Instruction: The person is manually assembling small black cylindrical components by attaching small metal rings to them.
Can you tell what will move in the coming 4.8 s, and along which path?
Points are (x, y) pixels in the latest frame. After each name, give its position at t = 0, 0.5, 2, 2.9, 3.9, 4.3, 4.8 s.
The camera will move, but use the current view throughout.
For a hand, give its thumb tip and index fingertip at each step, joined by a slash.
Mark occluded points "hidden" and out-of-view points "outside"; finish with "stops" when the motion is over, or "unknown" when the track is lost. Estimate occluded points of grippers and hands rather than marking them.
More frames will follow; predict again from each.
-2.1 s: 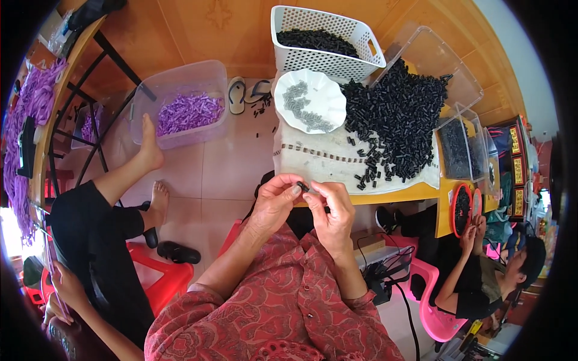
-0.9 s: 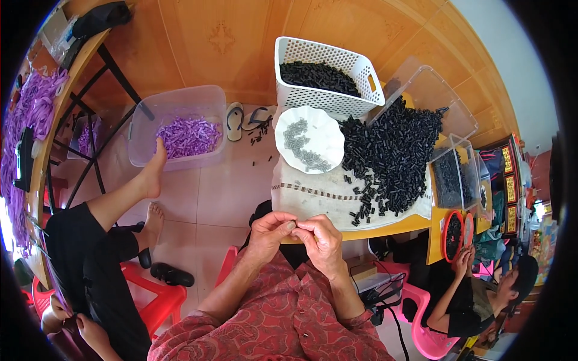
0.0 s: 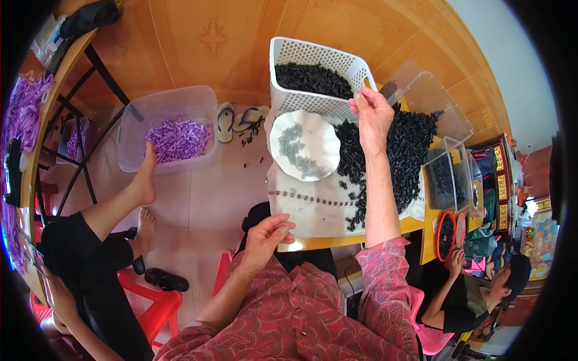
tiny coiled metal ring: hidden hidden (284, 230) (298, 234) stops
left hand: (284, 229)/(287, 217) (282, 227)/(285, 216) (282, 230)/(279, 223) (292, 237)/(296, 234) (290, 233)/(293, 228) stops
right hand: (356, 96)/(357, 91) (349, 191)/(350, 187) (324, 215)/(325, 208) (304, 240)/(303, 230) (360, 183)/(364, 184) (356, 192)/(359, 190) (331, 219)/(328, 212)

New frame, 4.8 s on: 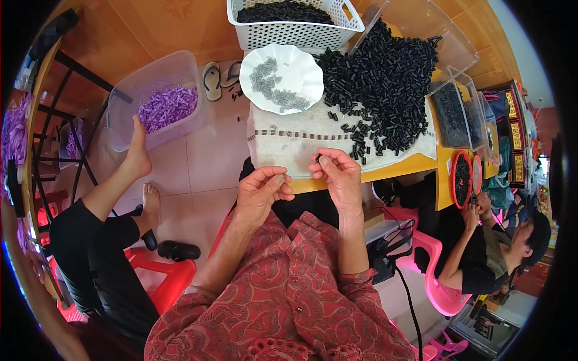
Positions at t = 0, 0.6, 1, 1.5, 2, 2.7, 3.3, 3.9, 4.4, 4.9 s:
small black cylindrical piece: (318, 159) (308, 169) (308, 170) (304, 169) (311, 167) (314, 160) (312, 160) (306, 166) (298, 170) (295, 172)
tiny coiled metal ring: (285, 177) (281, 173) (282, 175) (281, 174) (282, 170) (290, 169) (294, 163) (292, 164) (290, 166) (290, 169)
left hand: (278, 177)/(284, 170) (272, 173)/(279, 167) (273, 176)/(279, 168) (271, 176)/(277, 168) (272, 172)/(277, 164) (281, 169)/(286, 162) (286, 165)/(290, 157) (283, 166)/(288, 156) stops
right hand: (324, 158)/(319, 150) (313, 170)/(310, 164) (311, 174)/(311, 167) (306, 175)/(307, 167) (313, 173)/(315, 167) (316, 165)/(319, 161) (315, 167)/(317, 162) (308, 171)/(309, 163) (301, 176)/(302, 168) (300, 178)/(299, 171)

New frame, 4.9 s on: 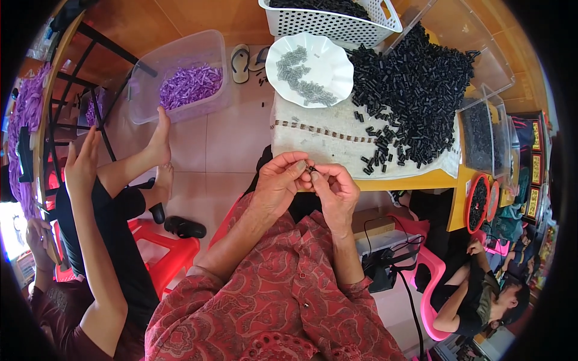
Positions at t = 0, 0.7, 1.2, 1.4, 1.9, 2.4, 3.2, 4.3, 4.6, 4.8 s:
small black cylindrical piece: (312, 169) (331, 160) (336, 158) (335, 159) (342, 161) (346, 159) (343, 162) stops
small black cylindrical sleeve: (359, 116) (359, 116) (359, 116) (359, 116) (359, 116) (345, 130) (321, 154) (329, 153) stops
left hand: (298, 164)/(304, 155) (306, 163)/(308, 157) (316, 153)/(315, 147) (314, 147)/(314, 141) (344, 132)/(348, 125) (346, 127)/(349, 120) (317, 158)/(321, 146) (311, 155)/(312, 145) (316, 153)/(315, 147) (314, 153)/(313, 150)
right hand: (316, 176)/(316, 168) (333, 167)/(336, 162) (337, 166)/(340, 162) (336, 166)/(339, 162) (341, 166)/(343, 162) (345, 167)/(349, 162) (342, 169)/(347, 162) stops

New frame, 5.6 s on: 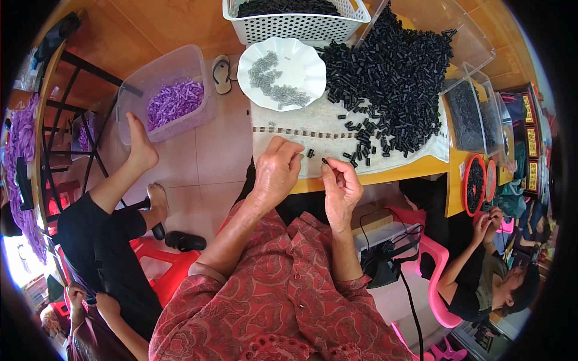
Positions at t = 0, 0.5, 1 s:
small black cylindrical piece: (324, 162) (324, 159) (309, 165)
small black cylindrical sleeve: (311, 153) (311, 153) (291, 162)
left hand: (299, 157)/(300, 147) (310, 159)/(310, 148) (290, 167)/(290, 155)
right hand: (325, 168)/(328, 160) (326, 166)/(329, 159) (311, 172)/(315, 165)

